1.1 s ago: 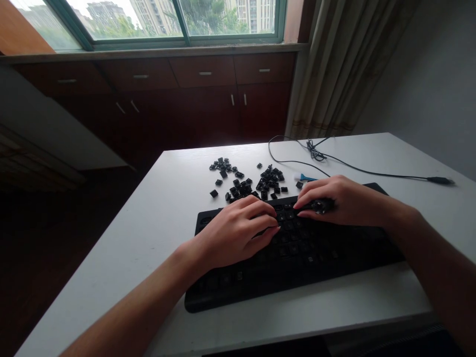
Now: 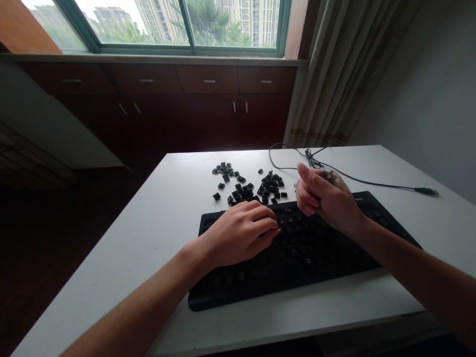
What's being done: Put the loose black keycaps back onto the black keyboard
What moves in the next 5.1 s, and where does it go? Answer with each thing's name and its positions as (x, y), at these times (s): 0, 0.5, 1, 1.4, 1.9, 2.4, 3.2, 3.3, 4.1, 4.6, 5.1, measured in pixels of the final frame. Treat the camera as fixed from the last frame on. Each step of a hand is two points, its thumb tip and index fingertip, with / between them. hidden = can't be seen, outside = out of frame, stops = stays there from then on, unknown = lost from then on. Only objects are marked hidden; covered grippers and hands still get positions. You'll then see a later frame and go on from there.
black hand tool with metal end: (327, 178) (365, 162) (315, 184) (317, 197) (308, 203) (307, 203) (304, 205) (304, 205) (304, 206) (309, 204) (307, 224)
black keycap: hidden hidden hidden hidden hidden hidden hidden hidden (209, 170) (241, 181) (276, 214)
left hand: (277, 234)/(279, 232) (277, 234)/(279, 232) (276, 233)/(279, 231) (276, 234)/(279, 231) (275, 233)/(279, 230) (251, 200)/(256, 197) (220, 192)/(220, 188) (221, 191)/(218, 188) (205, 163)/(214, 169) (242, 183)/(243, 178) (277, 220)/(274, 209)
right hand: (304, 165)/(320, 199) (314, 157)/(333, 195) (285, 180)/(307, 207) (295, 208)/(299, 204) (294, 220)/(311, 209) (290, 220)/(308, 209) (288, 208)/(301, 210) (288, 208)/(300, 210) (288, 209)/(299, 210) (290, 207)/(284, 193) (285, 227)/(276, 214)

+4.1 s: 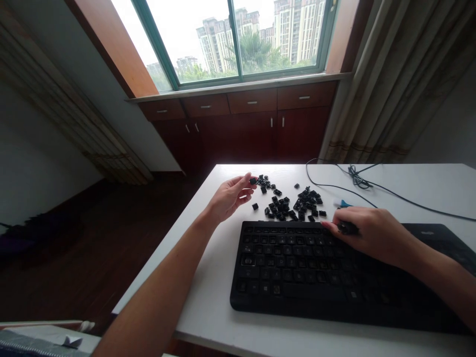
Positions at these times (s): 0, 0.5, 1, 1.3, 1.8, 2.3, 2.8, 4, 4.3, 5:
black hand tool with metal end: (347, 228) (354, 227) (352, 249) (354, 249) (414, 299) (417, 314) (416, 314) (474, 272) (387, 289) (281, 182)
black keycap: (253, 181) (281, 195) (316, 232) (318, 234) (359, 269) (359, 276) (359, 276) hidden hidden hidden
left hand: (250, 176)/(256, 181) (283, 197)/(282, 192) (317, 238)/(313, 226) (316, 234)/(316, 228) (326, 259)/(319, 258) (326, 262)/(315, 258) (326, 262)/(317, 260) (324, 260)/(315, 259) (327, 264)/(315, 260) (262, 185)/(267, 175)
right hand: (328, 228)/(341, 232) (331, 227)/(324, 211) (325, 248)/(317, 232) (326, 246)/(315, 223) (375, 286)/(366, 271) (387, 293)/(368, 285) (382, 298)/(367, 286) (388, 245)/(429, 293) (355, 276)/(374, 290) (276, 184)/(269, 180)

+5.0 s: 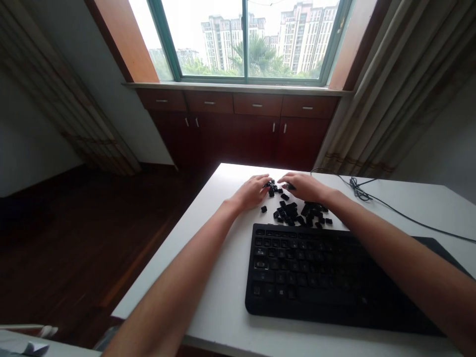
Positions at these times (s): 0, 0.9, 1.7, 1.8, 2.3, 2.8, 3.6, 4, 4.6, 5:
black hand tool with metal end: (289, 186) (303, 171) (293, 163) (291, 170) (283, 183) (287, 186) (294, 186) (334, 204) (359, 216) (347, 222)
black keycap: hidden hidden hidden hidden (258, 190) (262, 175) (272, 184) (278, 187) (289, 199) (302, 211)
left hand: (270, 188)/(276, 179) (277, 189)/(277, 181) (266, 183)/(268, 178) (262, 187)/(264, 179) (264, 192)/(267, 190) (259, 172)/(266, 171) (270, 179)/(275, 178) (278, 183)/(283, 182) (292, 192)/(297, 195) (306, 203)/(311, 207)
right hand: (284, 188)/(277, 183) (301, 145)/(301, 158) (278, 157)/(283, 170) (276, 171)/(283, 175) (273, 187)/(272, 183) (281, 191)/(278, 188) (285, 190)/(289, 191) (312, 207)/(308, 199) (328, 220)/(324, 207) (320, 223)/(317, 209)

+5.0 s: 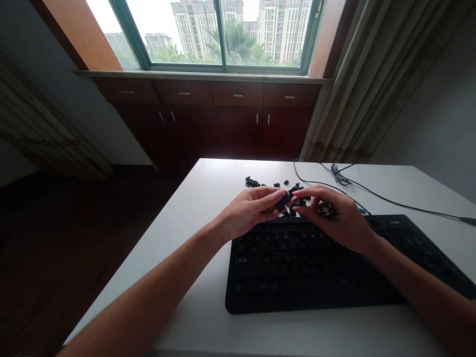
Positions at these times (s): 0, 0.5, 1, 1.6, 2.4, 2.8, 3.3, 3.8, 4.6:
black hand tool with metal end: (325, 209) (319, 214) (320, 215) (317, 220) (314, 218) (308, 222) (306, 224) (306, 224) (240, 225)
black keycap: (283, 202) (287, 208) (285, 205) (287, 204) (238, 212) (237, 214) (243, 215) (235, 220) (219, 231)
left hand: (284, 193)/(290, 197) (291, 204)/(294, 201) (287, 198)/(292, 199) (289, 201)/(292, 200) (239, 193)/(235, 192) (239, 212)/(236, 208) (240, 219)/(239, 213) (244, 214)/(244, 212) (237, 202)/(239, 192)
right hand: (299, 212)/(295, 198) (298, 214)/(294, 205) (297, 213)/(293, 200) (299, 214)/(292, 198) (294, 218)/(291, 209) (292, 222)/(288, 215) (291, 225)/(286, 219) (290, 224)/(284, 217) (230, 229)/(228, 225)

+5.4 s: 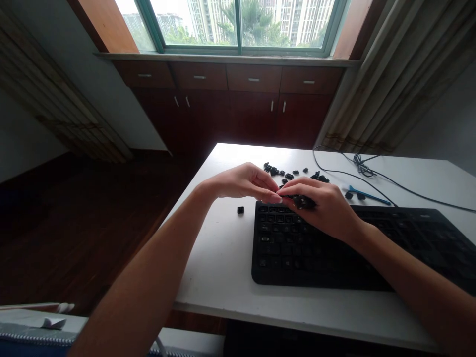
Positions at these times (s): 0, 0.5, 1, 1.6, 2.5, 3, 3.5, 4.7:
black hand tool with metal end: (303, 202) (301, 206) (294, 224) (297, 225) (297, 219) (296, 224) (310, 168) (312, 213)
black keycap: (240, 210) (240, 210) (240, 210) (240, 210) (240, 210) (240, 210) (240, 210) (276, 202)
black keycap: (280, 195) (277, 204) (272, 217) (272, 218) (269, 217) (270, 219) hidden hidden
left hand: (278, 202)/(281, 196) (274, 202)/(276, 202) (267, 209)/(265, 207) (263, 210)/(258, 203) (262, 210)/(256, 204) (260, 210)/(257, 203) (260, 197)/(257, 198) (270, 205)/(281, 198)
right hand: (288, 204)/(279, 195) (283, 210)/(278, 201) (288, 223)/(276, 223) (283, 225)/(279, 226) (288, 223)/(271, 221) (284, 225)/(273, 223) (266, 156)/(300, 192) (288, 215)/(281, 194)

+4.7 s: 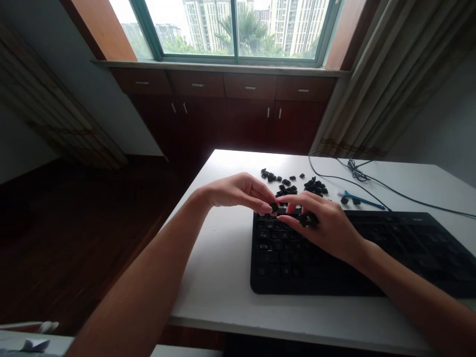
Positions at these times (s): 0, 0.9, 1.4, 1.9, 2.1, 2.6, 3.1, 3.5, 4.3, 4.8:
black hand tool with metal end: (309, 219) (305, 225) (305, 223) (308, 229) (308, 228) (306, 236) (284, 230) (287, 231) (292, 172) (318, 175)
black keycap: (274, 208) (275, 214) (282, 219) (275, 218) (277, 219) (275, 223) (267, 222) (269, 224) hidden hidden
left hand: (268, 212)/(278, 205) (267, 221)/(278, 210) (274, 222)/(283, 215) (272, 221)/(282, 212) (271, 221)/(280, 213) (268, 211)/(272, 207) (264, 209)/(260, 208) (265, 209)/(263, 207) (257, 189)/(254, 193) (254, 173)/(252, 174)
right hand: (285, 222)/(278, 201) (283, 224)/(276, 210) (278, 233)/(287, 217) (284, 232)/(278, 215) (282, 231)/(279, 215) (287, 234)/(274, 224) (269, 233)/(262, 230) (274, 232)/(261, 230) (245, 166)/(281, 200) (287, 167)/(310, 197)

